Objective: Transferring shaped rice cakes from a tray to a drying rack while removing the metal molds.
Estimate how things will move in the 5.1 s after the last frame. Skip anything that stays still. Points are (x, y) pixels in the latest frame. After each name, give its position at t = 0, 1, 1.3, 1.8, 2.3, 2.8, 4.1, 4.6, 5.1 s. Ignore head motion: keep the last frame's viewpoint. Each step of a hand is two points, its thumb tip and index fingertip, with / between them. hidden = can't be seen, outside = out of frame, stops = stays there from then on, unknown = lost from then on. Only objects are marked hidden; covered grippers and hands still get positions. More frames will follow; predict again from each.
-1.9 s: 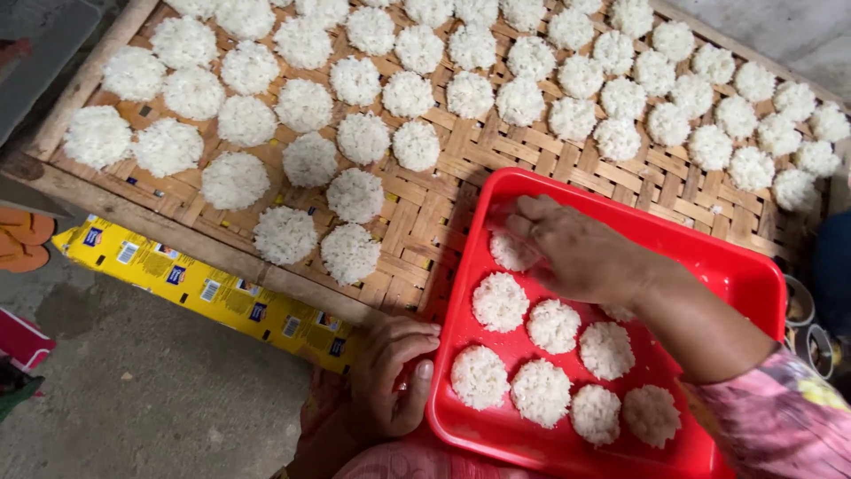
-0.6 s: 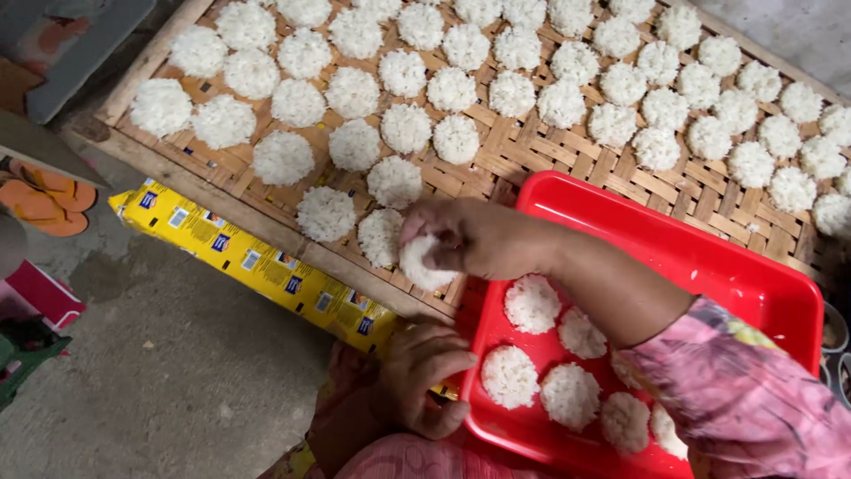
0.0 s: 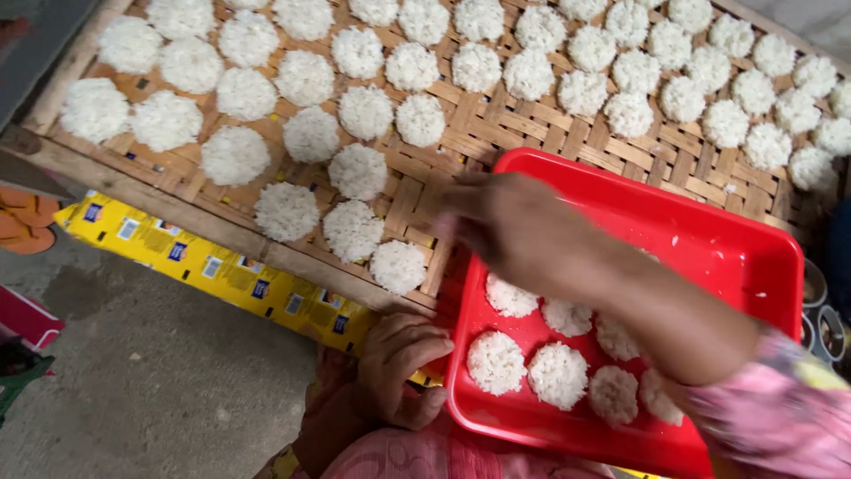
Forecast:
red plastic tray: (625, 317) (629, 307) (619, 323) (618, 307) (636, 307) (644, 316) (611, 310) (623, 318) (637, 326)
round white rice cake: (511, 294) (530, 261) (436, 184) (411, 220) stops
round white rice cake: (566, 315) (566, 315) (566, 315) (566, 315) (566, 315) (576, 317) (460, 106) (470, 112) (470, 112)
left hand: (451, 390)/(452, 343) (460, 390)/(456, 344) (457, 393)/(453, 347) (454, 387)/(450, 345) (465, 378)/(460, 338) (470, 384)/(462, 342) (451, 388)/(446, 349) (454, 384)/(447, 343) (459, 385)/(454, 345)
right hand: (458, 234)/(445, 247) (536, 294)/(505, 254) (444, 189)/(411, 166) (430, 215)/(416, 204) (589, 293)/(537, 283) (598, 327)/(551, 298) (468, 102)/(472, 84) (547, 130)/(538, 127) (671, 274)/(648, 242)

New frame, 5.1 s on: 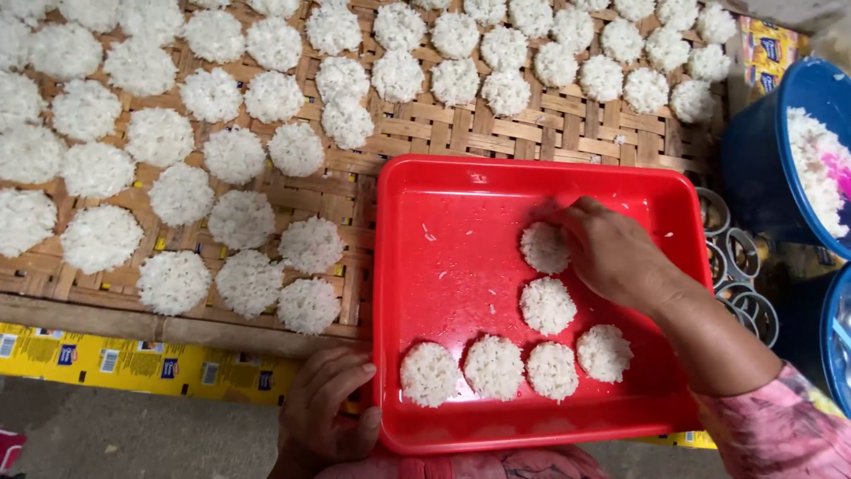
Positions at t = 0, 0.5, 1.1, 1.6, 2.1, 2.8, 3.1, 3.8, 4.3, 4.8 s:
red plastic tray: (539, 301) (536, 310) (530, 306) (521, 298) (520, 296) (520, 300) (530, 299) (544, 310) stops
round white rice cake: (545, 246) (542, 257) (519, 147) (402, 123) (396, 125) (400, 134) (402, 119) stops
round white rice cake: (548, 305) (548, 305) (548, 305) (548, 305) (548, 305) (548, 305) (548, 305) (548, 324) (562, 323) (569, 280)
right hand: (569, 238)/(545, 212) (542, 250)/(531, 255) (534, 104)/(506, 111) (407, 95)/(400, 93) (384, 89)/(363, 88) (375, 113)/(365, 107) (542, 263)/(505, 244) (552, 342)/(544, 306) (572, 332)/(537, 307) (583, 315)/(541, 271)

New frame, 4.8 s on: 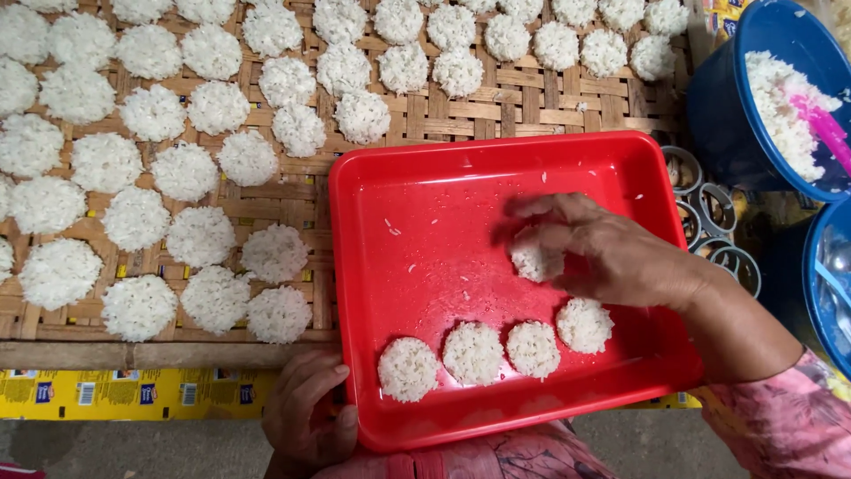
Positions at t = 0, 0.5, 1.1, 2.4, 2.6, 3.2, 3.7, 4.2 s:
red plastic tray: (508, 290) (514, 295) (508, 304) (488, 300) (483, 302) (482, 296) (497, 287) (510, 302)
round white rice cake: (536, 254) (533, 253) (506, 159) (396, 99) stops
round white rice cake: (407, 369) (407, 369) (407, 369) (407, 369) (407, 369) (407, 369) (407, 369) (389, 403)
left hand: (357, 404)/(341, 373) (357, 408)/(339, 363) (351, 410)/(334, 326) (351, 418)/(333, 331) (348, 420)/(330, 333) (349, 416)/(329, 331) (345, 403)/(320, 330) (347, 402)/(324, 338)
right hand: (552, 287)/(504, 249) (535, 289)/(520, 219) (512, 172)/(489, 131) (344, 82)/(337, 81) (332, 106)/(319, 89) (419, 56)/(415, 60) (434, 299)/(392, 292) (416, 409)/(377, 389)

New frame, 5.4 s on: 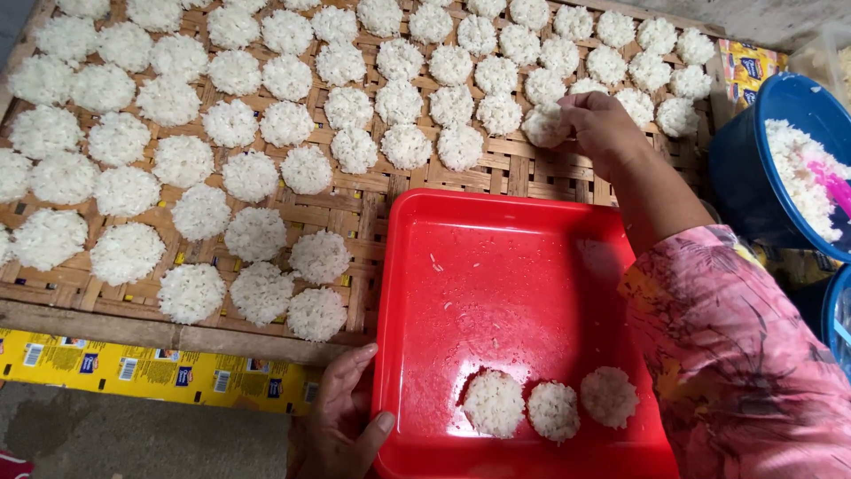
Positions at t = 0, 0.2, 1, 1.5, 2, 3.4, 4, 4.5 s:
red plastic tray: (539, 339) (537, 343) (546, 354) (542, 355) (531, 355) stops
round white rice cake: (493, 403) (493, 403) (499, 428) (521, 366) (601, 143) (596, 150) stops
round white rice cake: (553, 410) (553, 410) (553, 410) (553, 410) (553, 410) (556, 430) (549, 419) (583, 389)
left hand: (385, 422)/(371, 350) (383, 423)/(370, 352) (377, 429)/(362, 360) (373, 432)/(358, 363) (373, 430)/(358, 362) (369, 434)/(351, 363) (359, 434)/(345, 366) (358, 431)/(347, 363)
right hand: (564, 108)/(559, 107) (575, 121)/(570, 114) (520, 427)/(461, 393) (540, 397)/(503, 365) (631, 139)/(616, 114) (553, 427)/(526, 395) (559, 442)/(524, 411) (596, 423)/(561, 385)

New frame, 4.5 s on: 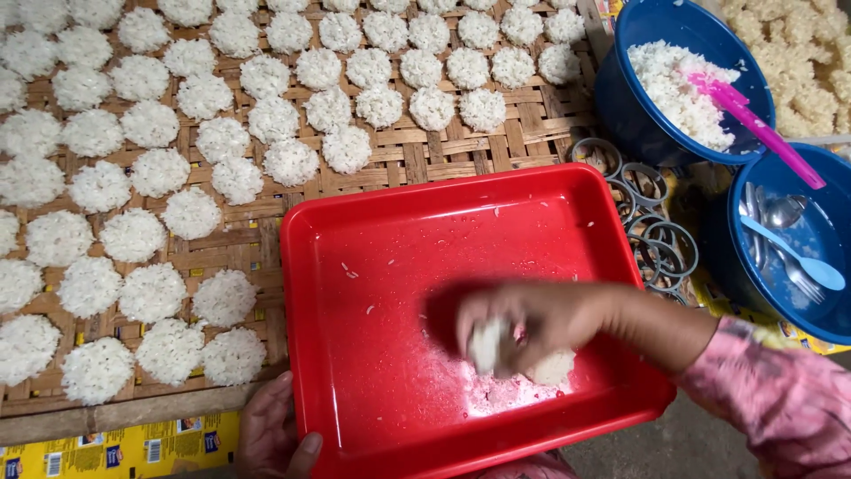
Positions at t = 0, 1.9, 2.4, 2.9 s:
red plastic tray: (472, 326) (454, 327) (459, 331) (463, 336)
round white rice cake: (488, 345) (536, 108) stops
round white rice cake: (549, 363) (552, 381) (563, 399) (572, 192)
left hand: (315, 442)/(289, 381) (298, 440)/(282, 396) unknown
right hand: (510, 373)/(470, 346) (530, 371)/(521, 337) (578, 431)/(555, 388) (606, 185)/(564, 147)

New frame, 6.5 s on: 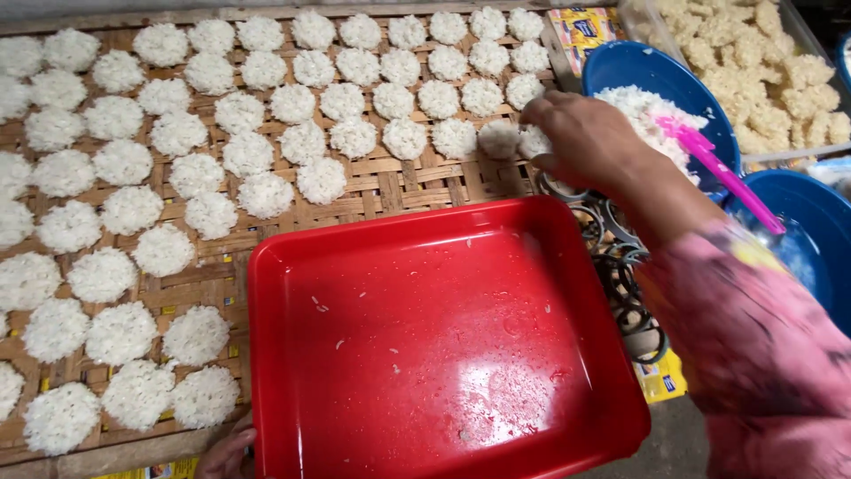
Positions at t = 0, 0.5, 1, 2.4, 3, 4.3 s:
red plastic tray: hidden hidden (446, 352) (406, 374) (406, 370) (401, 375)
bunch of grey ring molds: (620, 273) hidden hidden (620, 268) (628, 248) (435, 364)
right hand: (547, 162)/(535, 116) (523, 158)/(527, 122) (530, 118)/(533, 98) (635, 313)/(605, 283) (643, 291)/(625, 269) (680, 390)/(659, 372)

